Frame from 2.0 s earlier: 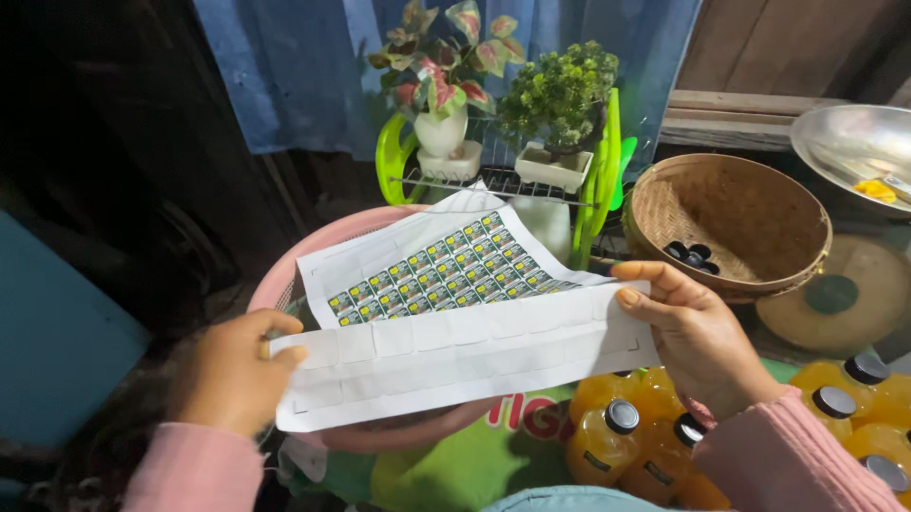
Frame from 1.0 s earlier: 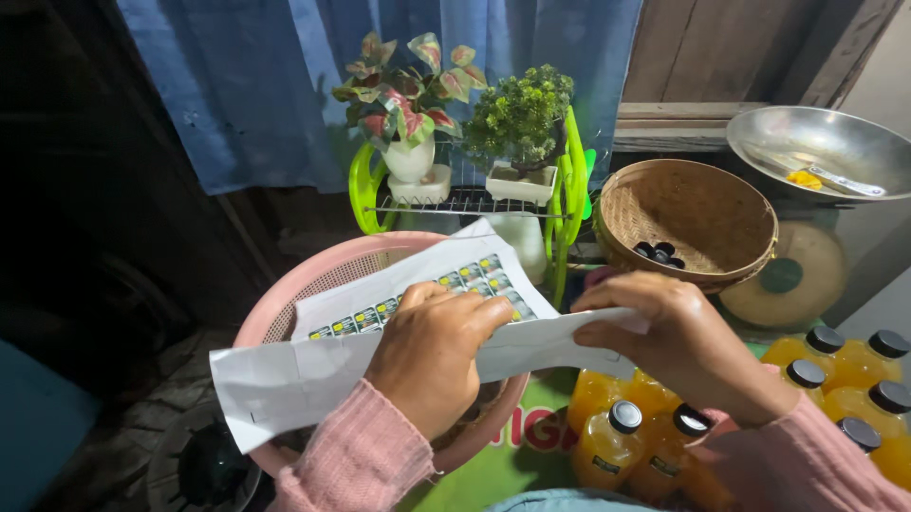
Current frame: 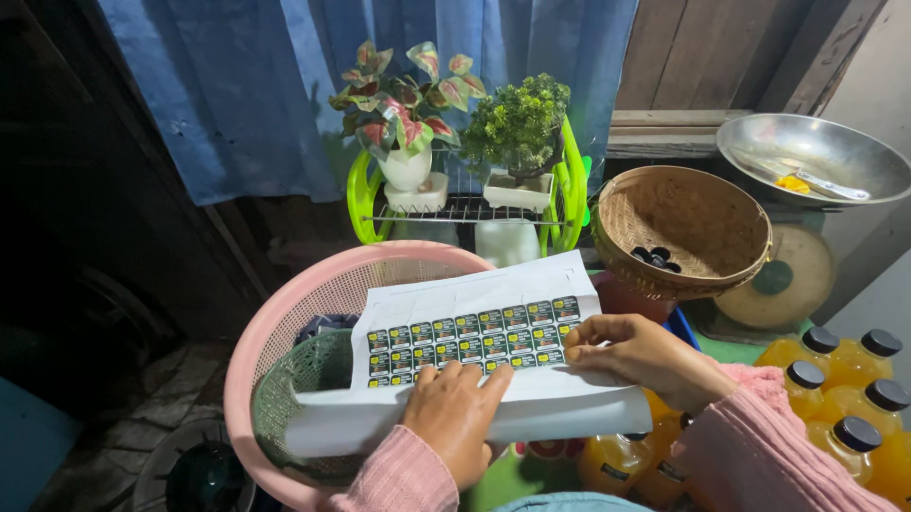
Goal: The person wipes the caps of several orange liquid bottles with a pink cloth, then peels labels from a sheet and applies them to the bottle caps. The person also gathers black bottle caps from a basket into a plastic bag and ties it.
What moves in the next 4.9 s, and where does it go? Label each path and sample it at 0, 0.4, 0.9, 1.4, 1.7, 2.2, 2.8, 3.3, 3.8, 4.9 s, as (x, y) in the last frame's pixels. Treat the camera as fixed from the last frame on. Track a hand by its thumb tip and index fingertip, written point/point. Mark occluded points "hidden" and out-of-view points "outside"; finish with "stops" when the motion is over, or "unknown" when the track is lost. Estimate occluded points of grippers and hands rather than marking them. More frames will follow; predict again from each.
white sheet of printed labels: (473, 356) (456, 352) (458, 355) (467, 344) (475, 341) (501, 347) (512, 351) (508, 352) (504, 356) (493, 358)
left hand: (484, 446)/(505, 370) (492, 429)/(501, 394) (491, 429)/(497, 401) (420, 423)/(434, 408) (419, 425)/(433, 402) (461, 446)/(433, 401) (489, 382)/(472, 389) (500, 378)/(489, 373) (495, 436)/(514, 359) (489, 415)/(501, 382)
right hand: (569, 360)/(566, 357) (554, 423)/(534, 354) (556, 423)/(531, 387) (596, 407)/(586, 376) (634, 387)/(616, 346) (628, 355)/(644, 354) (624, 350)/(638, 364) (620, 353)/(629, 355) (631, 352)/(632, 340) (659, 357)/(632, 341)

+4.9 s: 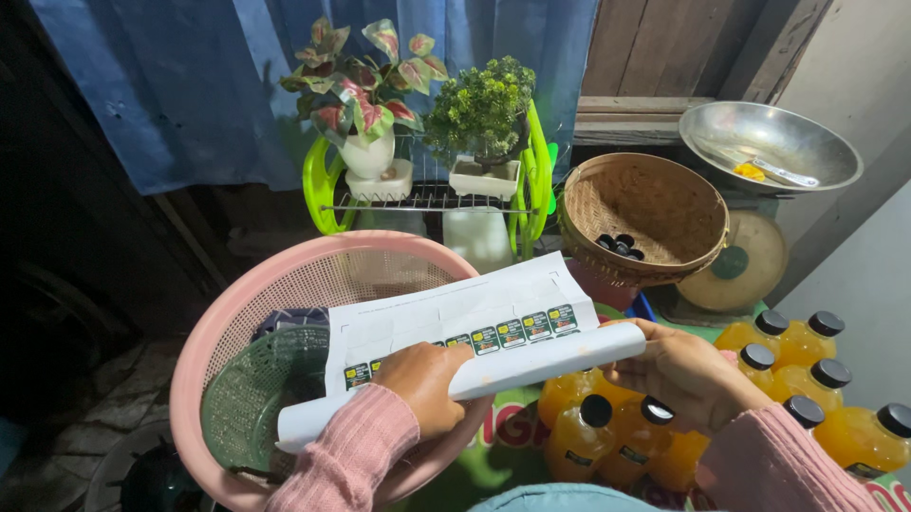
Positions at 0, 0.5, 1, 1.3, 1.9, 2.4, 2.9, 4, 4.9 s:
white sheet of printed labels: (463, 348) (461, 351) (466, 359) (468, 356) (474, 349) (480, 358) (475, 364) (461, 272) (483, 315)
left hand: (457, 407)/(470, 373) (456, 409)/(471, 374) (489, 431)/(465, 377) (500, 392)/(466, 366) (505, 397)/(474, 342) (485, 424)/(493, 308) (496, 404)/(491, 348) (445, 229)/(458, 233) (490, 308)/(460, 293)
right hand: (625, 344)/(600, 329) (628, 306)/(606, 308) (589, 356)/(587, 343) (582, 333)/(594, 345) (589, 337)/(589, 327) (611, 333)/(625, 318) (618, 339)/(613, 275) (557, 333)/(528, 301) (521, 343)/(512, 316)

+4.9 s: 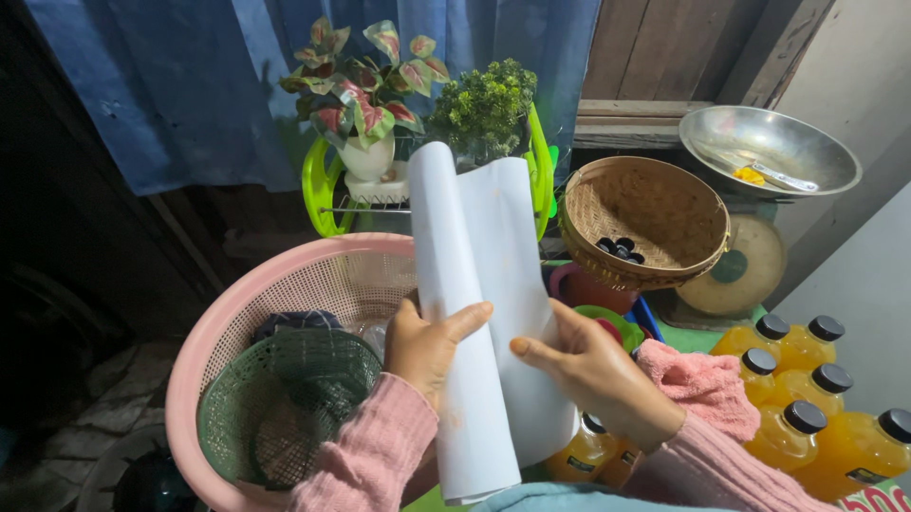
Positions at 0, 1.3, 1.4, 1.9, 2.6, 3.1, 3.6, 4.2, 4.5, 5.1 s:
white sheet of printed labels: (477, 316) (486, 293) (492, 292) (505, 283) (486, 318) (447, 289) (429, 293) (474, 282) (472, 290) (443, 269)
left hand: (484, 308)/(455, 293) (491, 293)/(499, 279) (494, 293)/(489, 273) (505, 276)/(422, 250) (502, 254)/(452, 222) (451, 230)/(411, 206) (420, 239)/(396, 224) (519, 287)/(480, 272) (506, 306)/(493, 303) (472, 304)/(457, 305)
right hand: (515, 344)/(506, 317) (486, 361)/(486, 295) (489, 361)/(497, 291) (501, 349)/(515, 287) (482, 380)/(478, 315) (496, 402)/(477, 374) (486, 405)/(484, 334) (500, 382)/(513, 324) (506, 370)/(494, 325) (490, 347)/(478, 328)

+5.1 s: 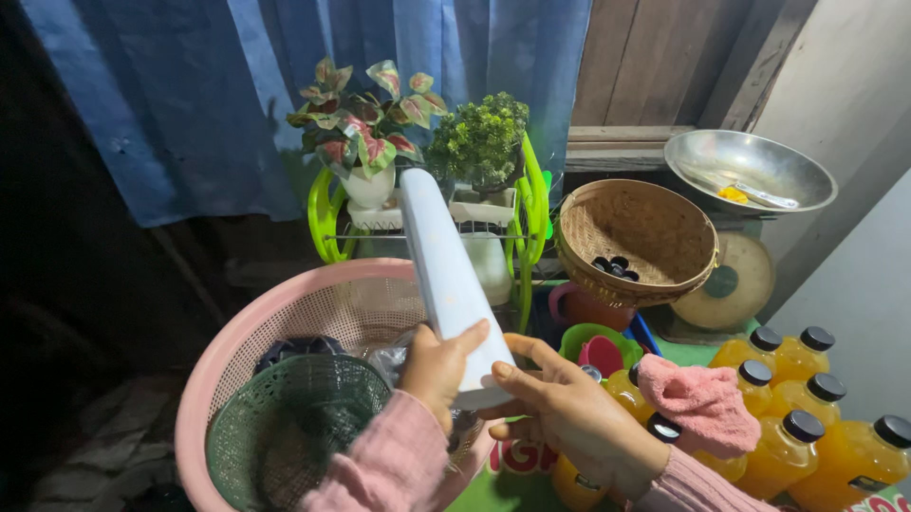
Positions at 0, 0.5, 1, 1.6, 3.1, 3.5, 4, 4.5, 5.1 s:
white sheet of printed labels: (453, 292) (427, 272) (401, 241) (398, 202) stops
clear plastic bag of black caps: (384, 361) (384, 361) (384, 361) (384, 361) (408, 375) (409, 374) (446, 355) (466, 340) (418, 320)
dark green mesh strainer basket: (296, 430) (296, 430) (296, 430) (296, 430) (292, 427) (294, 413) (324, 408) (312, 390) (312, 390)
left hand: (481, 325)/(466, 327) (445, 296)/(442, 300) (417, 274)/(392, 268) (415, 244)/(384, 228) (395, 506)/(404, 473) (383, 480)/(380, 447) (414, 418)/(395, 401) (418, 335)/(407, 278) (430, 266)/(436, 260)
right hand: (501, 366)/(488, 348) (494, 390)/(482, 384) (510, 392)/(495, 385) (517, 397)/(500, 393) (420, 470)/(407, 428) (463, 400)/(461, 399) (494, 398)/(493, 389) (494, 401)/(492, 401) (516, 343)/(512, 329)

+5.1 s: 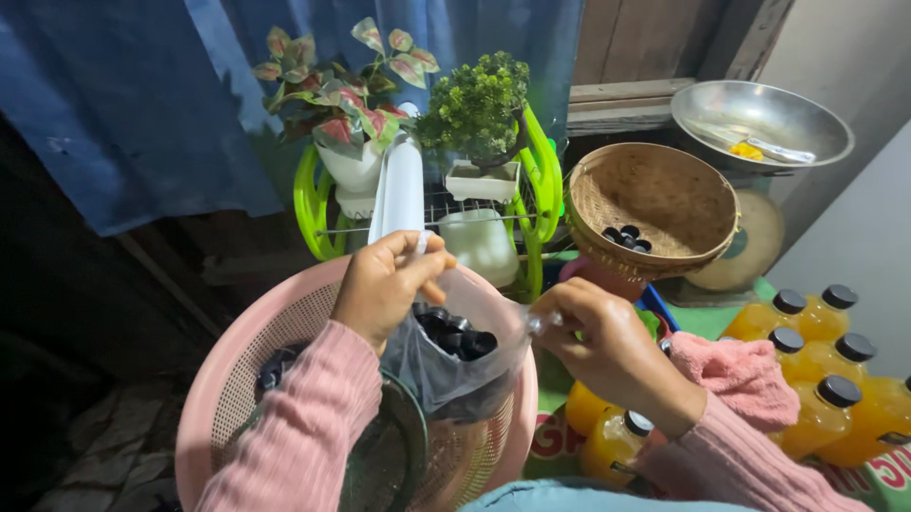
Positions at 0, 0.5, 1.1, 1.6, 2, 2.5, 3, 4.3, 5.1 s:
clear plastic bag of black caps: (455, 348) (451, 369) (462, 378) (490, 332) (520, 287) (536, 263) (563, 279) (586, 264) (580, 274)
handful of black bottle caps: (626, 238) (626, 238) (626, 238) (626, 238) (626, 238) (626, 238) (626, 238) (606, 242) (655, 167)
left hand: (437, 260)/(443, 252) (414, 322)/(412, 287) (452, 305)/(429, 250) (469, 223)/(428, 166) (524, 141)/(465, 73) (545, 151)/(504, 85) (531, 188)/(555, 147) (557, 201)/(550, 138) (549, 210)/(535, 135)
right hand: (541, 338)/(535, 324) (542, 381)/(534, 367) (639, 257)/(629, 251) (652, 260)/(645, 258) (656, 258)/(642, 233) (620, 261)/(606, 240) (675, 265)/(658, 260) (604, 280)/(589, 260) (678, 162)/(653, 135)

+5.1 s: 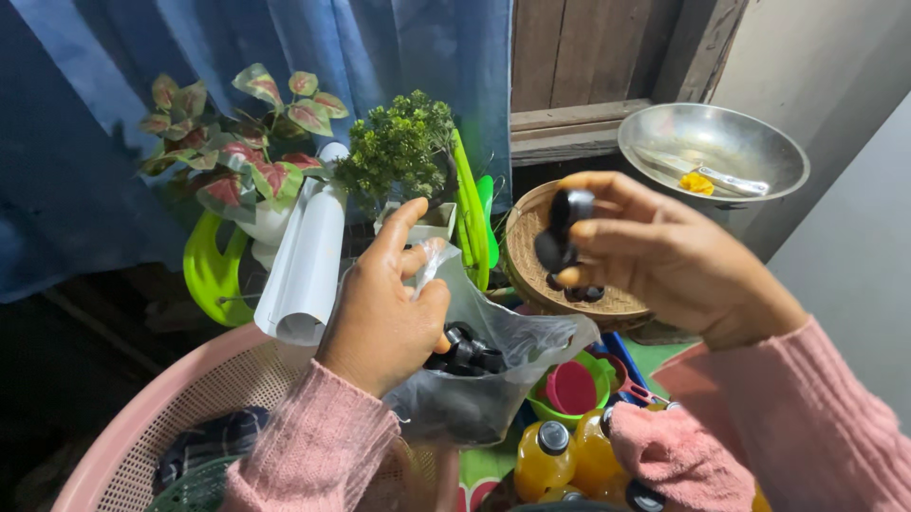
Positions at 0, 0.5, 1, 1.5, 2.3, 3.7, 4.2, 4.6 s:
handful of black bottle caps: (564, 230) (484, 286) (594, 219) hidden hidden hidden hidden hidden
left hand: (438, 288)/(423, 196) (427, 298)/(412, 200) (420, 301)/(400, 203) (408, 306)/(389, 207) (404, 307)/(386, 209) (413, 302)/(390, 207) stops
right hand: (587, 225)/(561, 191) (494, 303)/(475, 272) (603, 237)/(593, 198) (610, 289)/(598, 281) (606, 287)/(605, 285) (568, 255)/(553, 246) (590, 308)/(585, 306) (589, 317)/(585, 311)

